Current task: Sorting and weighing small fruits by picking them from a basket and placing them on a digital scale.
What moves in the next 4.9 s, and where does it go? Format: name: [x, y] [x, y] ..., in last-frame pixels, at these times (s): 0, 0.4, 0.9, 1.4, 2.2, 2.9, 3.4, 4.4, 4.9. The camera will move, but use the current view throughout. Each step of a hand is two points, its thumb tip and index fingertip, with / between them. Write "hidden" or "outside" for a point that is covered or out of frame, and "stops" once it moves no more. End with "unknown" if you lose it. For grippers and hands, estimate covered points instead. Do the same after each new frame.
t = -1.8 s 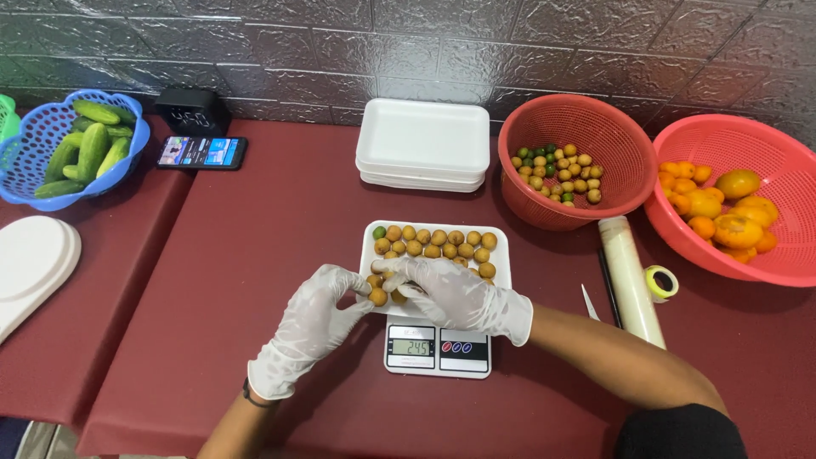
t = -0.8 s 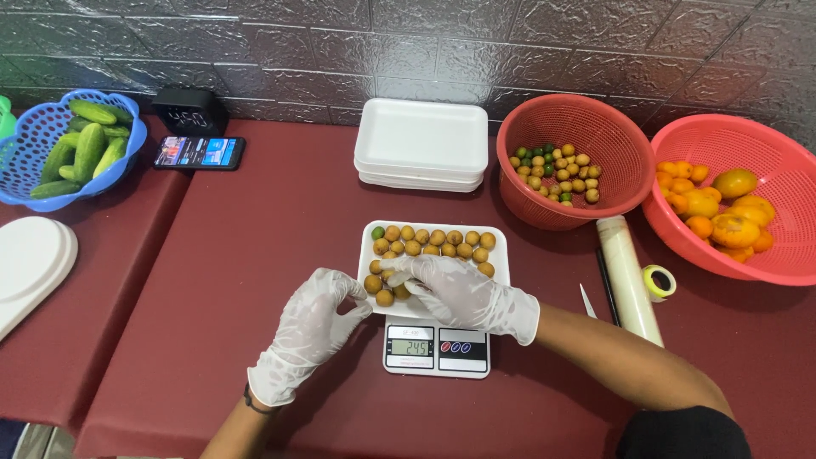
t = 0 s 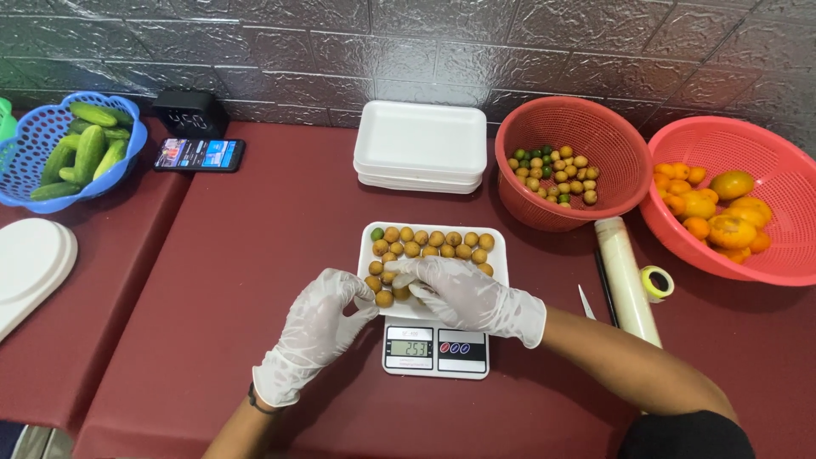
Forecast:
left hand: [376, 311]/[370, 304] [403, 303]/[398, 290] [461, 295]/[457, 278] [535, 267]/[536, 245] [577, 167]/[593, 139] [571, 187]/[554, 186] [581, 182]/[557, 185] [577, 182]/[560, 183] [586, 168]/[569, 169]
right hand: [403, 287]/[401, 281] [435, 293]/[429, 276] [505, 286]/[488, 267] [566, 271]/[552, 248] [610, 144]/[601, 127] [577, 194]/[575, 193] [597, 213]/[598, 213] [578, 189]/[582, 193] [584, 175]/[586, 169]

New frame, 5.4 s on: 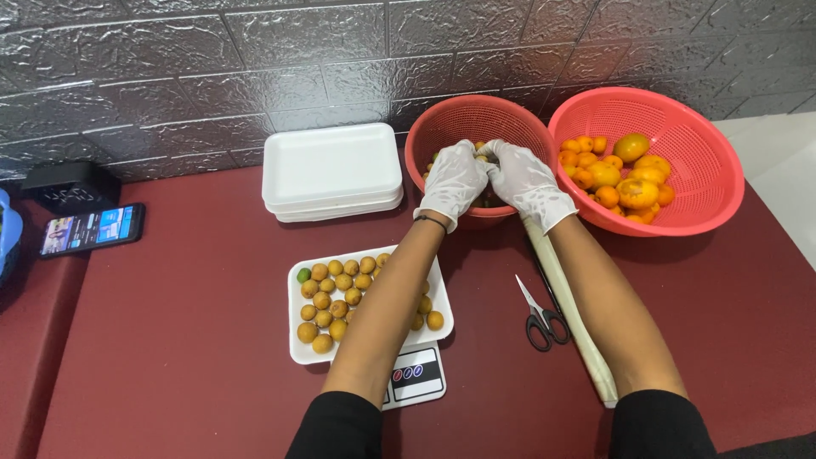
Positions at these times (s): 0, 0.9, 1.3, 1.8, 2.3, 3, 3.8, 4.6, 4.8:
small round yellow-orange fruit: hidden [458, 147] [396, 196] [334, 275] [323, 332] [328, 359] [339, 354] stops
left hand: [481, 157]/[474, 160] [459, 163]/[454, 146] [400, 211]/[392, 192] [333, 286]/[331, 266] [323, 344]/[317, 325] [326, 372]/[317, 356] [325, 373]/[313, 357] [315, 347]/[303, 340] [325, 334]/[315, 319]
right hand: [488, 165]/[484, 157] [461, 157]/[464, 132] [402, 204]/[401, 183] [360, 277]/[340, 260] [346, 327]/[329, 321] [350, 350]/[345, 348] [351, 349]/[345, 338] [359, 343]/[349, 329] [366, 339]/[355, 325]

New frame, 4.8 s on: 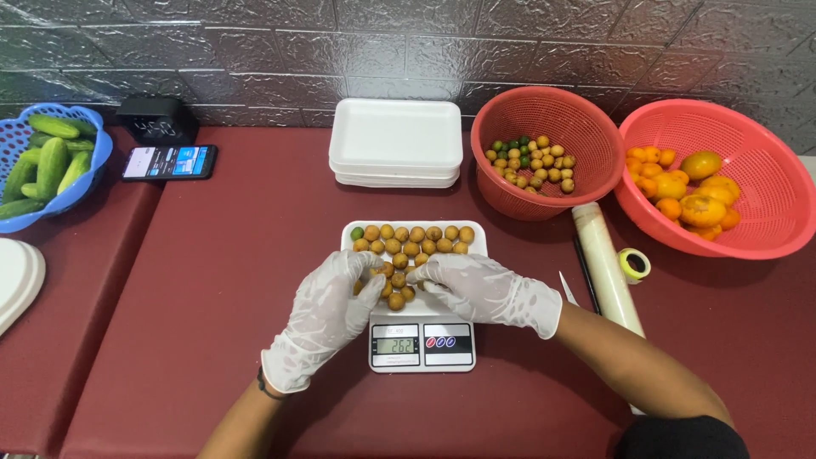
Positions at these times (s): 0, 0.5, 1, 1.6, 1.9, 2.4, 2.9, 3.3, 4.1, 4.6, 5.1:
small round yellow-orange fruit: hidden hidden hidden hidden hidden hidden hidden hidden hidden [550, 135] [488, 191]
left hand: [384, 281]/[376, 266] [437, 269]/[430, 251] [500, 239]/[504, 217] [546, 151]/[551, 115] [553, 145]/[557, 139] [548, 174]/[535, 173] [551, 173]/[532, 175] [552, 169]/[535, 175] [550, 151]/[545, 135] [538, 148]/[542, 128] [472, 209]/[485, 188]
right hand: [424, 291]/[412, 278] [468, 275]/[455, 271] [529, 242]/[513, 231] [556, 139]/[557, 115] [556, 141]/[557, 119] [557, 152]/[556, 135] [595, 210]/[593, 197] [568, 191]/[567, 182] [544, 154]/[543, 150] [547, 142]/[546, 120] [489, 201]/[484, 176]

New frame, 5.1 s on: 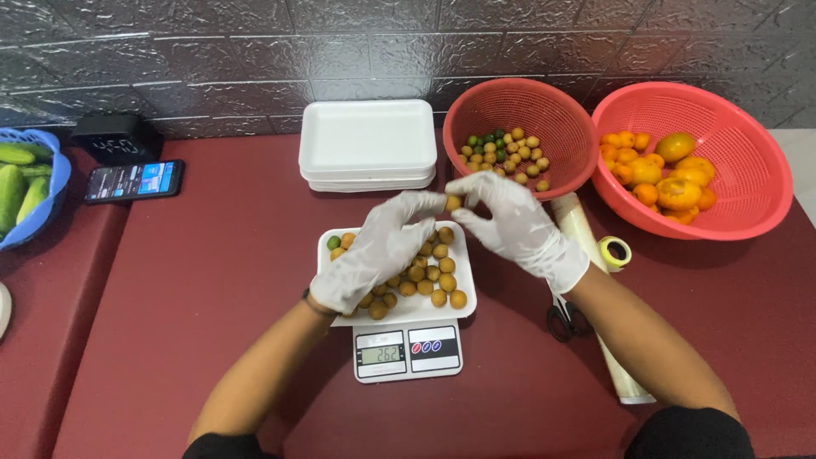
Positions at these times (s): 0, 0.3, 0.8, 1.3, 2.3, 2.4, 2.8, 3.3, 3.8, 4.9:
small round yellow-orange fruit: [453, 203] [423, 260] [402, 301] [406, 305] [418, 303] stops
left hand: [436, 224]/[449, 200] [398, 283]/[416, 260] [389, 321]/[398, 304] [380, 314]/[384, 301] [366, 317]/[375, 293] [366, 318]/[375, 295] [372, 313]/[379, 293] [414, 284]/[412, 270] [471, 251]/[473, 232] [483, 141]/[485, 112]
right hand: [454, 213]/[447, 188] [420, 267]/[419, 248] [411, 308]/[398, 282] [421, 305]/[407, 285] [423, 299]/[411, 279] [422, 299]/[410, 279] [422, 296]/[412, 274] [456, 273]/[449, 258] [518, 243]/[512, 225] [490, 145]/[487, 144]

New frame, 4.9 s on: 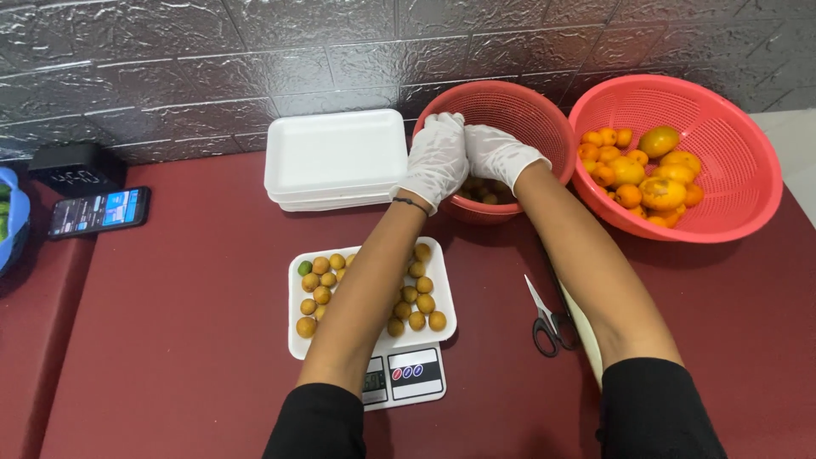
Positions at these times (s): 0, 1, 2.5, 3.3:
small round green fruit: hidden hidden [424, 247] [375, 336]
left hand: [459, 149]/[459, 119] [463, 163]/[463, 148] [414, 261]/[425, 247] [373, 346]/[372, 329]
right hand: [462, 157]/[459, 156] [467, 149]/[465, 144] [425, 260]/[418, 237] [383, 331]/[371, 309]

